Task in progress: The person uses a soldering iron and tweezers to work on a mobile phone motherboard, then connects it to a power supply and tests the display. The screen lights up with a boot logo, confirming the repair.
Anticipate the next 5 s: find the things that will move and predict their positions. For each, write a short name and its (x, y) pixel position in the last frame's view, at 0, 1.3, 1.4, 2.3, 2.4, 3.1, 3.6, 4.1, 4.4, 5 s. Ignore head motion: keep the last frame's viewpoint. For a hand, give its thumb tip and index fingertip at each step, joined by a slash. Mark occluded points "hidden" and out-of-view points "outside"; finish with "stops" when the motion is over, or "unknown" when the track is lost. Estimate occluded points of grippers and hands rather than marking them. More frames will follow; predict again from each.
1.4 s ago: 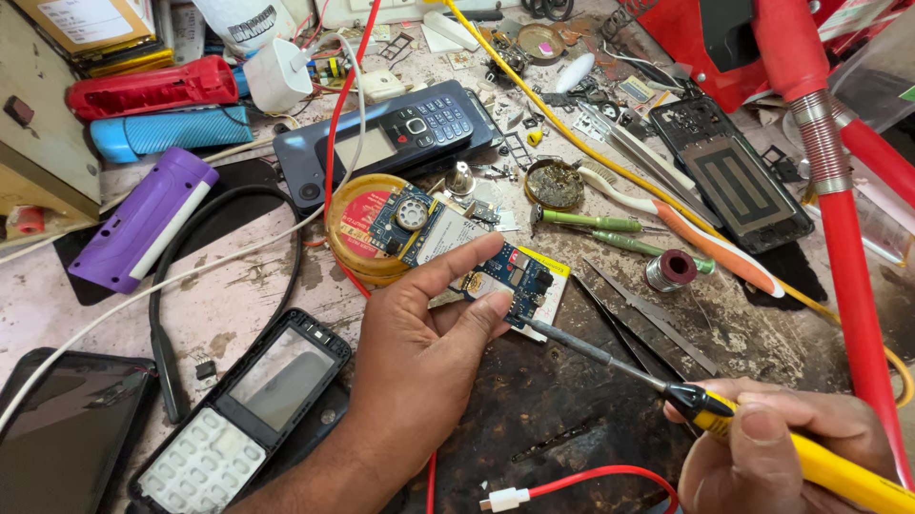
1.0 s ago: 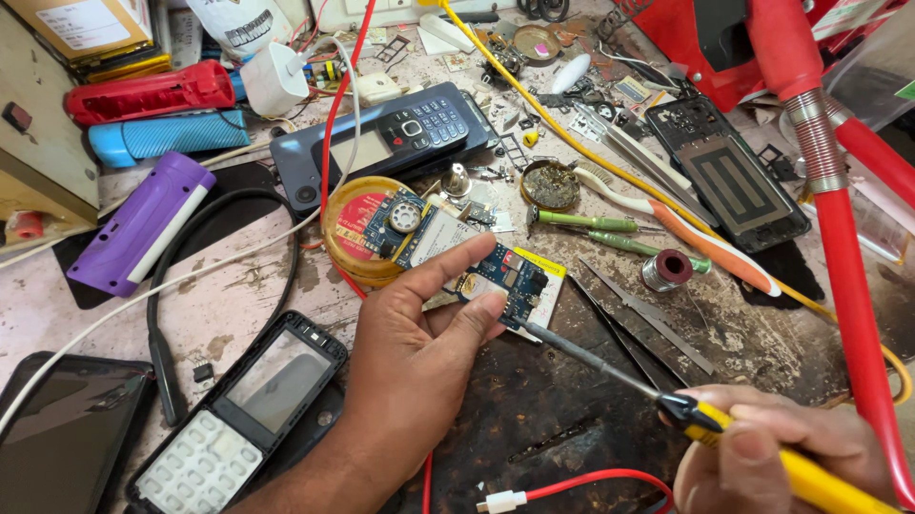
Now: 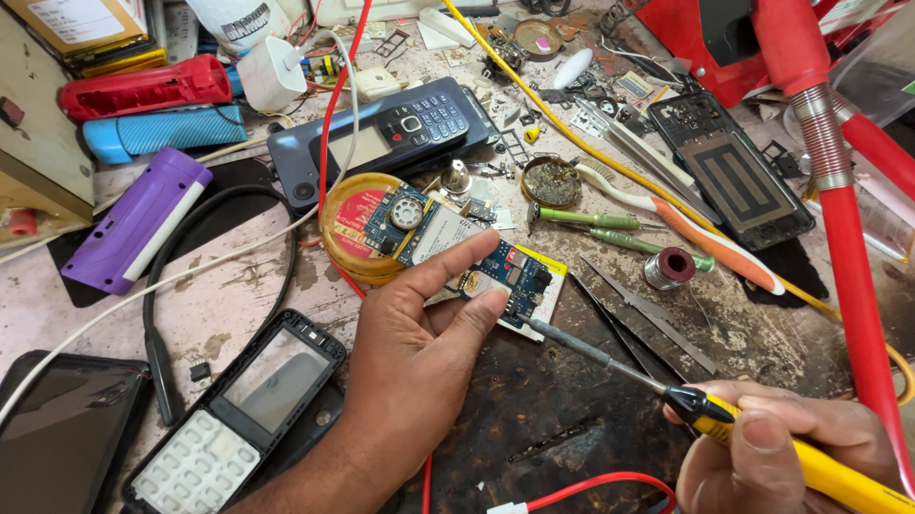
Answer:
yellow soldering iron: (719, 417) (706, 417) (704, 413) (718, 412) (715, 413) (714, 415) (722, 411) outside outside outside
phone motherboard with display: (455, 250) (454, 248) (453, 247) (454, 249) (453, 249) (453, 249) (450, 249) (455, 239) (463, 245) (477, 240)
left hand: (503, 302)/(500, 241) (503, 301)/(496, 238) (505, 307)/(491, 239) (506, 308)/(495, 240) (506, 307)/(495, 240) (505, 309)/(495, 240) (502, 304)/(492, 240) (508, 307)/(498, 239) (517, 313)/(506, 233) (508, 292)/(527, 236)
right hand: (773, 414)/(768, 407) (746, 425)/(727, 425) (753, 429)/(755, 423) (765, 411)/(775, 416) (769, 410)/(778, 416) (753, 417)/(728, 403) (781, 405)/(749, 408) outside outside (632, 25)/outside

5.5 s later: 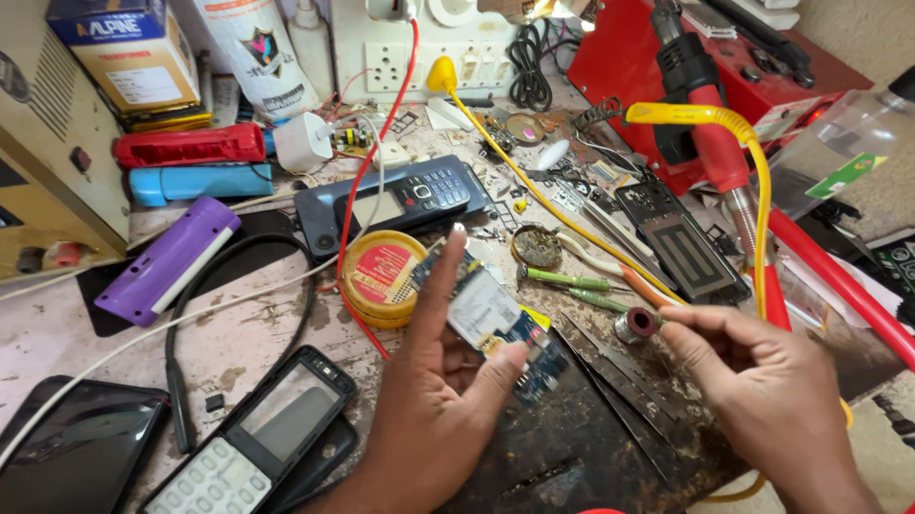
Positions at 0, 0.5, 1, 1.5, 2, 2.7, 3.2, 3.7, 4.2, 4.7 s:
phone motherboard with display: (489, 317) (488, 320) (491, 323) (515, 332) (525, 330) (524, 340) (509, 319) (505, 326) (514, 336) (527, 348)
white and yellow phone battery: (535, 323) (539, 333) (518, 310) (538, 328) (542, 339) (539, 343) (526, 339) (533, 329) (547, 338) (492, 334)
left hand: (515, 355)/(452, 238) (503, 361)/(393, 245) (480, 319)/(517, 287) (497, 330)/(539, 295) (509, 342)/(542, 300) (521, 347)/(552, 310) (532, 364)/(500, 296) (547, 373)/(493, 292) (553, 381)/(501, 311) (545, 379)/(534, 318)
right hand: (662, 322)/(658, 307) (537, 388)/(535, 323) (530, 377)/(527, 315) (546, 398)/(541, 329) (549, 415)/(544, 354) (556, 414)/(548, 372) (546, 417)/(538, 351) (526, 408)/(534, 365) (525, 415)/(539, 386) (554, 395)/(554, 367)

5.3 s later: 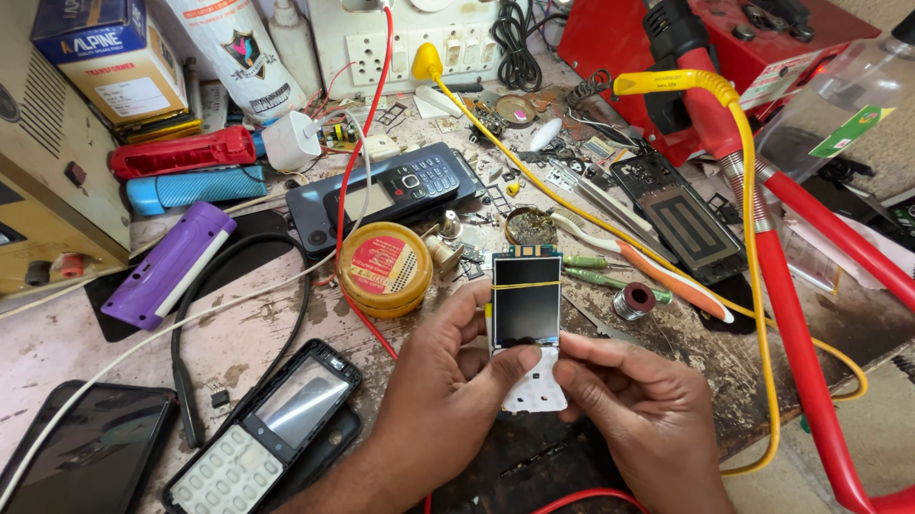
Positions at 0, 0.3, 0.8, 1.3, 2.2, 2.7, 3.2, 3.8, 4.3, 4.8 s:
left hand: (532, 354)/(526, 291) (541, 372)/(532, 302) (538, 370)/(533, 315) (534, 368)/(527, 309) stops

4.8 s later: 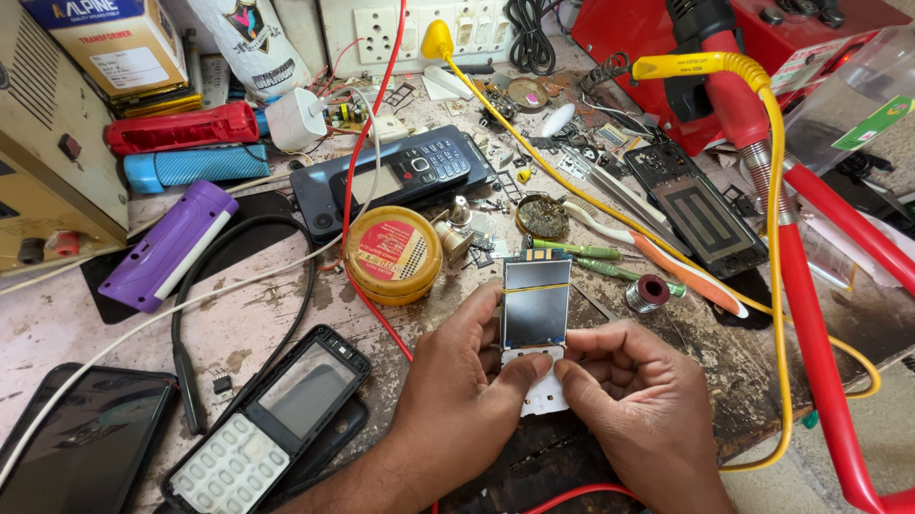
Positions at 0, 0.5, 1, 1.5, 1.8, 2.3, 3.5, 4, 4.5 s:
phone motherboard with display: (535, 333) (535, 332) (535, 332) (535, 332) (535, 333) (535, 334) (501, 308) (485, 289) (472, 281)
off-white power plug: (387, 127) (387, 127) (387, 127) (387, 127) (387, 127) (387, 127) (395, 80) (386, 91) (376, 51)
left hand: (544, 359)/(539, 302) (544, 359)/(539, 302) (543, 359)/(537, 305) (544, 360)/(543, 302) (544, 361)/(541, 307) (545, 363)/(541, 305) (504, 330)/(478, 258) (480, 312)/(465, 255) (475, 303)/(452, 244)
right hand: (564, 371)/(563, 347) (562, 369)/(563, 345) (561, 369)/(564, 347) (561, 370)/(564, 347) (560, 370)/(563, 347) (560, 371)/(562, 349) (367, 108)/(390, 79) (374, 117)/(377, 86) (357, 81)/(370, 54)

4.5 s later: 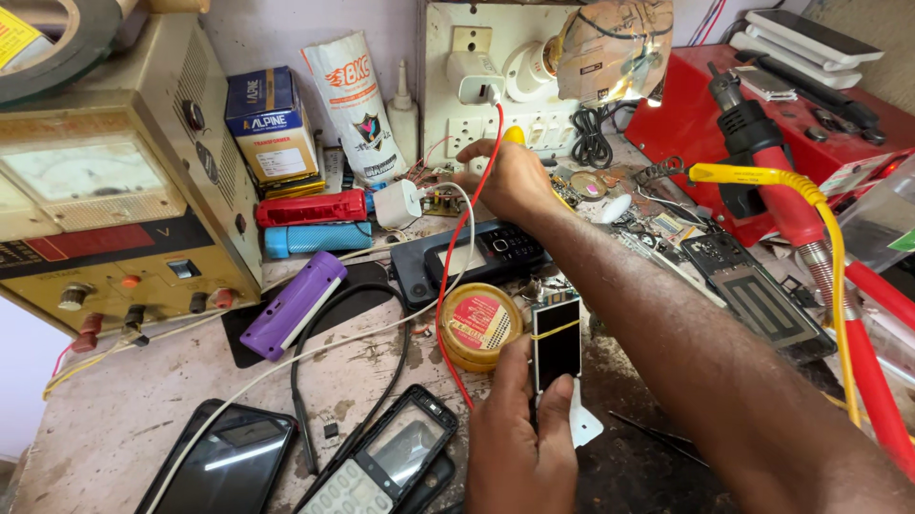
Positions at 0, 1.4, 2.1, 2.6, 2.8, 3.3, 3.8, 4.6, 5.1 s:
phone motherboard with display: (559, 364) (565, 368) (562, 372) (561, 371) (562, 371) (563, 371) (564, 371) (608, 402) (595, 413)
off-white power plug: (476, 166) (467, 149) stops
left hand: (562, 384)/(542, 330) (565, 389)/(559, 345) (564, 391)/(556, 349) (564, 391)/(557, 349) (565, 392)/(557, 350) (563, 389)/(557, 348) (566, 393)/(554, 348) (607, 422)/(613, 363) unknown
right hand: (455, 185)/(466, 163) (458, 155)/(477, 150) (459, 161)/(475, 142) (455, 168)/(475, 145) (460, 167)/(477, 147) (455, 164)/(479, 148) (475, 166)/(495, 153) (634, 436)/(615, 399) (617, 458)/(606, 416)

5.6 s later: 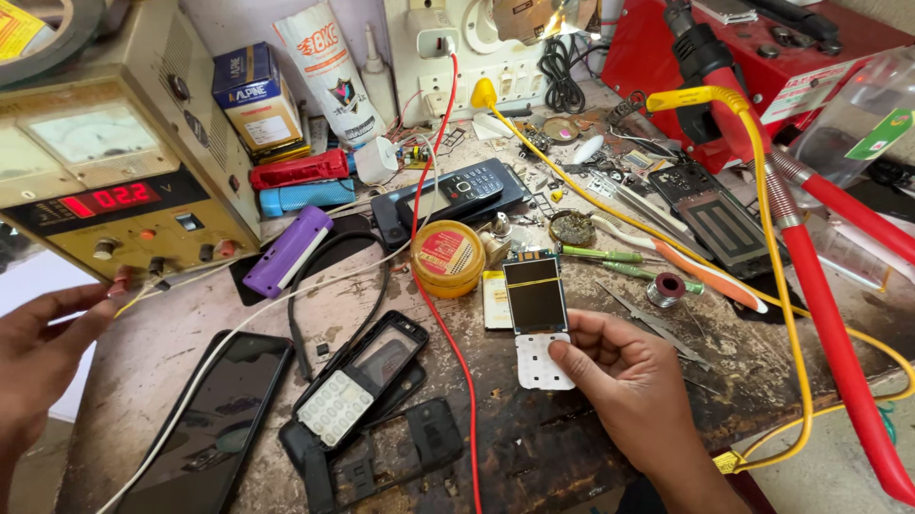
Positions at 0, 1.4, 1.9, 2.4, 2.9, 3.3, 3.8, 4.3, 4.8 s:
phone motherboard with display: (538, 317) (538, 320) (634, 288) (571, 305) (555, 272) (546, 264) (543, 276) (516, 260) (532, 269)
thin red power lead: (103, 300) (92, 296) (202, 327) (217, 360) (221, 340) (214, 356) (267, 369) (296, 363) (295, 364)
thin yellow power lead: (129, 306) (110, 314) (157, 351) (171, 380) (195, 362) (196, 369) (211, 390) stops
left hand: (105, 304)/(99, 293) (143, 284)/(141, 270) (453, 310)/(490, 290) (472, 416)/(521, 386) (442, 362)/(475, 342) (506, 293)/(489, 225) (544, 300)/(550, 281) (518, 287)/(529, 262) (525, 292)/(535, 266)
right hand: (558, 349)/(550, 321) (562, 349)/(553, 324) (644, 314)/(639, 289) (583, 316)/(560, 296) (569, 302)/(560, 283) (564, 292)/(562, 266) (624, 266)/(616, 245) (695, 259)/(736, 217) (599, 296)/(583, 276)

